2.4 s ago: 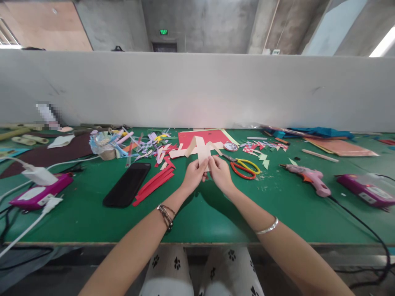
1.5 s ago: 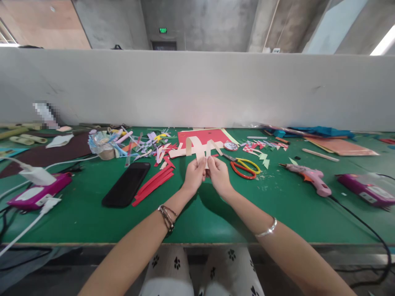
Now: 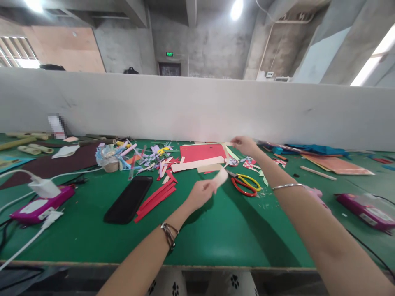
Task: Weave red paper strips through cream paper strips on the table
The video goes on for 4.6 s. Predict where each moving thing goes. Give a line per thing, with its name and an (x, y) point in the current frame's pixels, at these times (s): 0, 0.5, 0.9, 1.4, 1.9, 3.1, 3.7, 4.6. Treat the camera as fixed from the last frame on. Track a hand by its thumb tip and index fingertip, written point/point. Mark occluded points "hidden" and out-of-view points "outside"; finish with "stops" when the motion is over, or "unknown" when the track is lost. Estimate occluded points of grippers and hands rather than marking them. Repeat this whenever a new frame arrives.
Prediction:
long folded cream paper strip: (221, 176) (242, 196) (243, 200) (227, 215) (233, 218) (225, 215) (222, 214) (230, 214)
thin curved cream paper strip: (209, 143) (204, 144) (216, 165) stops
left hand: (218, 183)/(214, 196) (226, 204)/(226, 214) (220, 206)/(219, 206) (203, 219)/(204, 218) (199, 221)/(197, 226) (190, 217)/(187, 225) (185, 218)/(183, 223) (216, 262)/(209, 222)
right hand: (233, 146)/(231, 146) (229, 153)/(225, 151) (242, 166)/(237, 163) (218, 231)/(213, 226) (223, 223)/(222, 226) (205, 216)/(210, 221) (204, 217)/(210, 221) (220, 216)/(222, 225)

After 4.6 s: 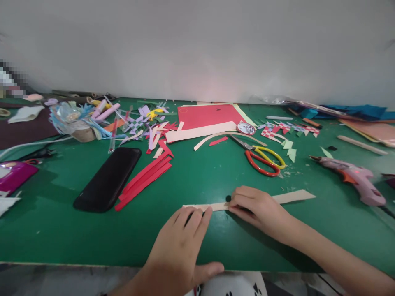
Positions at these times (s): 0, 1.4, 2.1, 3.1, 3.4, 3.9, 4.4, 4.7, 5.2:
long folded cream paper strip: (244, 203) (244, 204) (242, 205) (239, 204) (239, 204) (240, 204) (239, 205) (226, 214) (221, 214)
left hand: (221, 261)/(213, 210) (203, 204)/(194, 213) (206, 228)/(214, 210) (261, 262)/(238, 207) (263, 264)/(237, 205) (265, 262)/(241, 205) (259, 260)/(240, 211) (243, 260)/(232, 219) (261, 272)/(238, 214)
right hand: (229, 206)/(231, 213) (233, 203)/(244, 209) (232, 202)/(239, 207) (250, 201)/(255, 207) (250, 200)/(255, 206) (249, 198)/(255, 203) (247, 202)/(255, 207) (239, 211)/(244, 216) (262, 209)/(269, 215)

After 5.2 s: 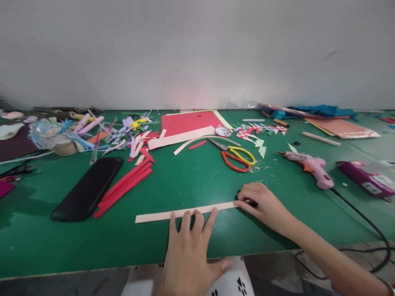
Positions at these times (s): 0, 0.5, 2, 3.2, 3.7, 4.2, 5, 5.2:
long folded cream paper strip: (199, 210) (198, 210) (200, 210) (201, 209) (200, 209) (202, 205) (194, 172) (183, 172)
left hand: (231, 258)/(214, 209) (231, 257)/(215, 208) (222, 259)/(207, 212) (159, 253)/(164, 217) (160, 253)/(164, 216) (186, 237)/(185, 208) (197, 175)/(193, 178) (187, 169)/(181, 179)
right hand: (233, 201)/(240, 206) (240, 198)/(248, 205) (248, 194)/(256, 204) (161, 270)/(168, 217) (236, 231)/(229, 199) (243, 221)/(238, 200) (212, 166)/(212, 173) (194, 165)/(189, 162)

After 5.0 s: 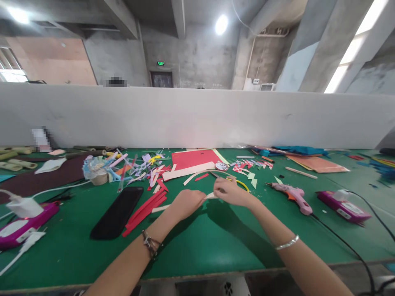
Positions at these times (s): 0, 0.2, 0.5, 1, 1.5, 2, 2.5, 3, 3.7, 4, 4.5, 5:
long folded cream paper strip: (201, 198) (193, 197) (193, 202) (184, 205) (179, 208) (175, 202) (174, 202) (195, 188) (196, 204) (199, 198) (201, 198) (188, 195)
left hand: (204, 200)/(200, 204) (196, 195)/(191, 205) (196, 200)/(191, 211) (191, 207)/(188, 219) (188, 210)/(184, 221) (198, 201)/(194, 208) (200, 199)/(196, 203) (179, 186)/(177, 191) (201, 199)/(195, 206) (201, 197)/(195, 203) (199, 195)/(196, 203) (191, 193)/(187, 201)
right hand: (215, 193)/(215, 199) (202, 191)/(198, 190) (200, 202)/(201, 206) (214, 196)/(216, 202) (213, 188)/(211, 191) (200, 202)/(201, 207) (207, 201)/(211, 208) (224, 188)/(231, 195) (216, 195)/(216, 202) (205, 197)/(204, 201) (210, 195)/(210, 200) (227, 175)/(224, 178)

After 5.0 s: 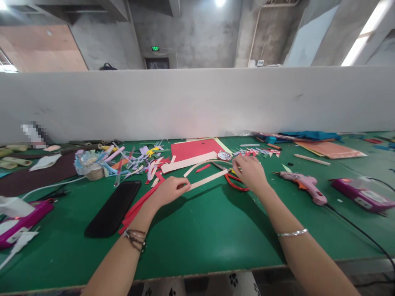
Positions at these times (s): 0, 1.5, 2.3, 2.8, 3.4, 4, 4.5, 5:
long folded cream paper strip: (189, 187) (196, 174) (194, 184) (192, 184) (177, 191) (209, 155) (201, 187) (200, 186)
left hand: (191, 186)/(188, 194) (180, 171)/(180, 164) (197, 182)/(194, 190) (191, 181)/(189, 188) (198, 187)/(195, 192) (160, 171)/(160, 177) (199, 184)/(196, 187) (202, 186)/(198, 189)
right hand: (231, 165)/(228, 167) (218, 175)/(217, 181) (217, 180)/(216, 186) (214, 176)/(211, 175) (204, 189)/(207, 197) (235, 166)/(239, 175) (213, 182)/(212, 189) (210, 184)/(207, 188)

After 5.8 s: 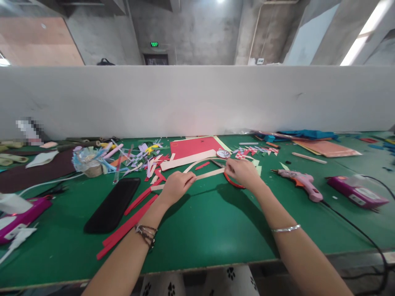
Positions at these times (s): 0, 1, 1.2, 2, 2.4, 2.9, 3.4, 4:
long folded cream paper strip: (194, 178) (192, 174) (186, 173) (189, 182) (188, 202) (190, 202) (188, 202) (181, 210)
left hand: (195, 177)/(192, 183) (182, 174)/(180, 180) (163, 171)/(161, 178) (180, 192)/(181, 178) (203, 194)/(190, 206) (196, 200)/(190, 209) (194, 201)/(189, 208) (200, 204)/(198, 208)
right hand: (231, 167)/(230, 171) (218, 171)/(219, 178) (221, 168)/(222, 176) (209, 185)/(213, 192) (206, 196)/(209, 203) (227, 186)/(227, 192) (218, 199)/(211, 202) (208, 207)/(216, 223)

